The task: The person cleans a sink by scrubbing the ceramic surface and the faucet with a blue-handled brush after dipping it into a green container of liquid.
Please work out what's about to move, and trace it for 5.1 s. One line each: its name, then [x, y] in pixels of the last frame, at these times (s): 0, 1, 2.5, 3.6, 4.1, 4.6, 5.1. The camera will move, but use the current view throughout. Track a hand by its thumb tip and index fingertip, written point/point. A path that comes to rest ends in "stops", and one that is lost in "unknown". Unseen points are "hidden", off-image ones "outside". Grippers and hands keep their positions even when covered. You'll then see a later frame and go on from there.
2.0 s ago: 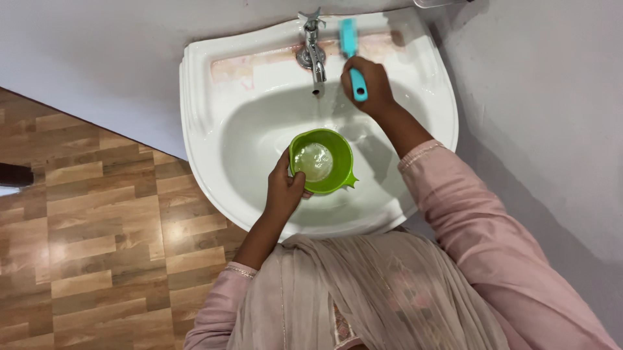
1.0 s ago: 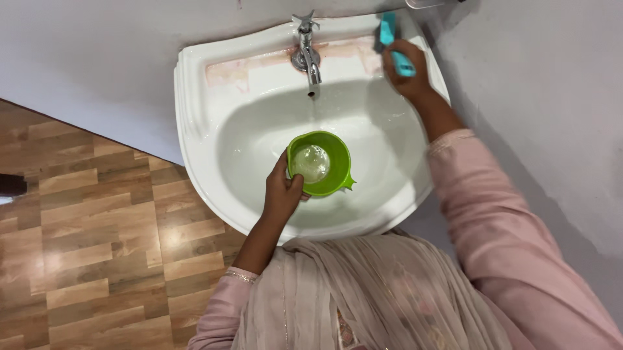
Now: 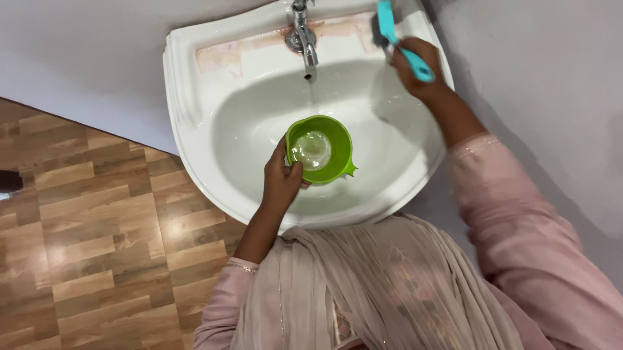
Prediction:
green plastic mug: [318, 150] [320, 151] [324, 149] [329, 159] [327, 169] stops
turquoise scrub brush: [397, 43] [431, 34] [408, 35] [422, 104] [424, 92] [430, 75] [407, 81]
left hand: [298, 163]/[290, 132] [298, 164]/[290, 134] [303, 162]/[295, 132] [306, 177]/[296, 147] [305, 189]/[295, 157] [305, 184]/[297, 156] [304, 184]/[295, 155]
right hand: [393, 52]/[391, 56] [415, 41]/[410, 45] [399, 52]/[400, 45] [404, 111]/[405, 102] [409, 98]/[410, 89] [413, 75]/[416, 66] [417, 76]/[417, 68]

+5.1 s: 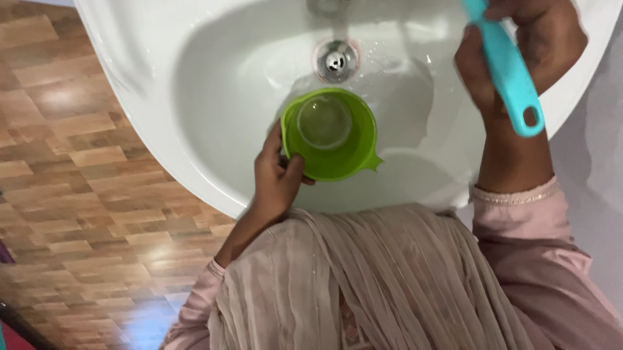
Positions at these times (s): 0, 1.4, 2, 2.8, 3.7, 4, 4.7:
green plastic mug: [329, 134] [325, 136] [336, 157] [300, 135] [334, 174] [318, 129] [275, 163]
turquoise scrub brush: [482, 19] [415, 1] outside outside outside [442, 56] [335, 8]
left hand: [296, 158]/[287, 116] [292, 158]/[284, 114] [300, 167]/[301, 124] [281, 164]/[256, 126] [300, 181]/[304, 132] [287, 153]/[282, 106] [259, 197]/[222, 160]
right hand: [504, 12]/outside [433, 18]/outside outside outside outside [444, 72]/[445, 45] [332, 42]/[323, 24]

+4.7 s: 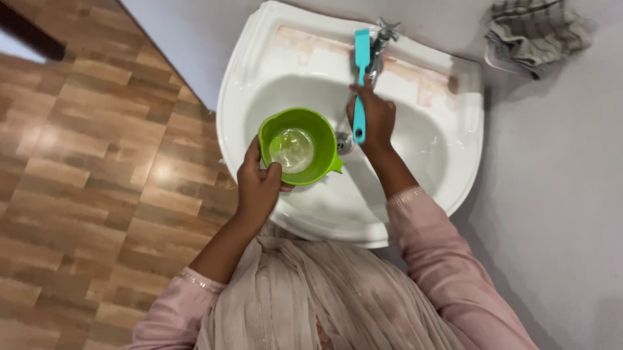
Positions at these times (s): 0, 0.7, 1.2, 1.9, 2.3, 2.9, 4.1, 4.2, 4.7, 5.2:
green plastic mug: [298, 146] [228, 162] [250, 131] [279, 142] [255, 128] [216, 99] [183, 112] [187, 113] [185, 100] [178, 89]
turquoise scrub brush: [361, 84] [330, 85] [254, 166] [312, 172] [372, 190] [307, 122] [281, 60] [285, 58] [275, 97] [334, 81]
left hand: [276, 164]/[263, 131] [198, 181]/[193, 143] [220, 146]/[215, 100] [246, 157]/[243, 108] [224, 135]/[238, 101] [175, 98]/[194, 61] [146, 115]/[154, 80] [149, 116]/[157, 82] [145, 103]/[155, 66] [136, 93]/[148, 53]
right hand: [353, 100]/[352, 88] [327, 87]/[326, 83] [249, 173]/[252, 157] [314, 159]/[305, 156] [402, 189]/[382, 182] [308, 130]/[308, 124] [274, 70]/[275, 52] [261, 82]/[260, 65] [276, 118]/[272, 108] [328, 89]/[328, 80]

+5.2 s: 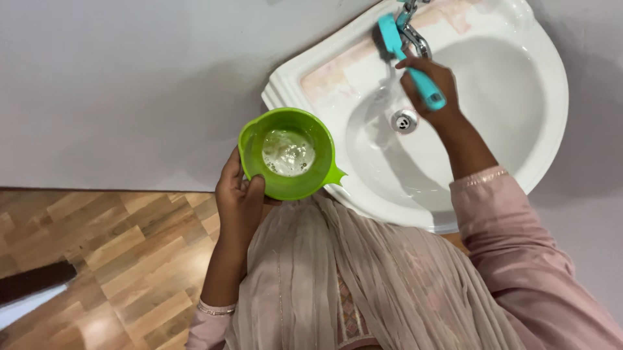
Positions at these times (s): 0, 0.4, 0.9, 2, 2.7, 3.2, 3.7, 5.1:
green plastic mug: [287, 154] [278, 155] [277, 157] [276, 166] [280, 165] [279, 166] [279, 165] [265, 170]
turquoise scrub brush: [407, 64] [404, 92] [396, 95] [380, 65] [323, 106] [317, 108] [334, 82] [365, 70]
left hand: [259, 178]/[247, 137] [250, 182]/[244, 139] [250, 180]/[238, 140] [251, 189]/[230, 156] [255, 190]/[239, 153] [253, 192]/[238, 155] [255, 188]/[241, 154] [243, 193]/[224, 162]
right hand: [405, 75]/[400, 66] [404, 95]/[394, 90] [397, 103]/[389, 102] [373, 79]/[371, 64] [333, 121]/[327, 113] [323, 129]/[314, 116] [335, 94]/[329, 85] [363, 85]/[359, 79]

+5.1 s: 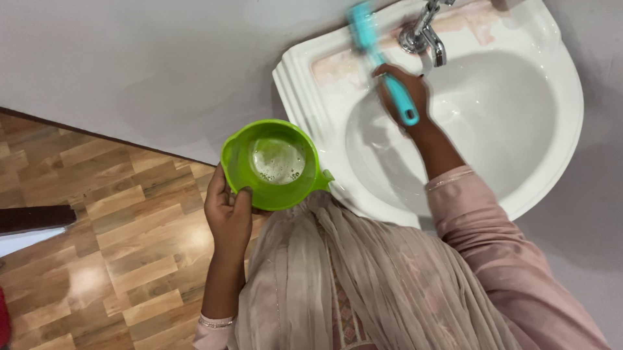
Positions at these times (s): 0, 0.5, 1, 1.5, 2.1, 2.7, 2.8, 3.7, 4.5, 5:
green plastic mug: [271, 164] [280, 166] [295, 162] [271, 161] [275, 151] [272, 153] [275, 156] [455, 216] [390, 148] [382, 164]
turquoise scrub brush: [383, 68] [416, 63] [405, 66] [426, 84] [406, 82] [339, 132] [372, 140] [443, 249] [499, 246] [430, 230]
left hand: [246, 187]/[230, 153] [254, 185]/[239, 149] [265, 182]/[255, 144] [247, 181]/[232, 146] [245, 166]/[235, 128] [243, 167]/[238, 128] [244, 172]/[239, 135] [418, 216]/[432, 179] [364, 172]/[354, 133] [353, 186]/[343, 150]
right hand: [379, 84]/[376, 77] [405, 68]/[400, 66] [395, 67]/[389, 70] [429, 89]/[420, 86] [389, 105]/[393, 92] [333, 156]/[333, 147] [367, 158]/[367, 149] [436, 257]/[435, 246] [491, 241]/[485, 235] [438, 235]/[431, 219]

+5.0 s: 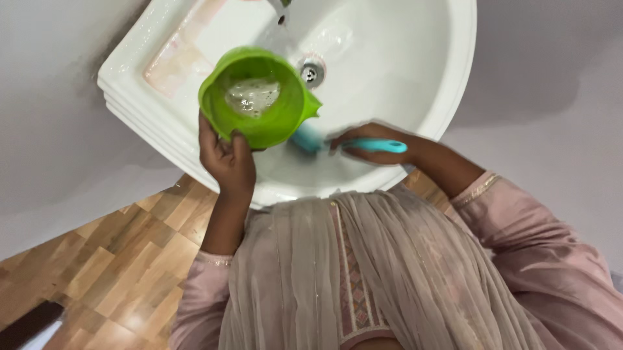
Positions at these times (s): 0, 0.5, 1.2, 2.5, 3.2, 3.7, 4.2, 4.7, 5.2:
green plastic mug: [253, 98] [219, 137] [203, 175] [311, 91] [306, 101] [277, 133] [205, 187] [216, 199] [214, 185]
turquoise scrub brush: [346, 144] [299, 143] [307, 74] [350, 129] [403, 96] [358, 145] [298, 129] [303, 125] [337, 17]
left hand: [235, 134]/[202, 101] [218, 175]/[177, 154] [200, 213]/[158, 196] [292, 126]/[259, 90] [289, 135]/[258, 106] [257, 170]/[231, 142] [203, 223]/[173, 202] [213, 232]/[187, 214] [207, 217]/[179, 195]
right hand: [354, 145]/[343, 132] [317, 152]/[304, 147] [303, 92]/[300, 79] [354, 138]/[349, 132] [415, 96]/[419, 105] [369, 158]/[368, 174] [310, 144]/[311, 148] [312, 140]/[312, 146] [334, 18]/[328, 18]

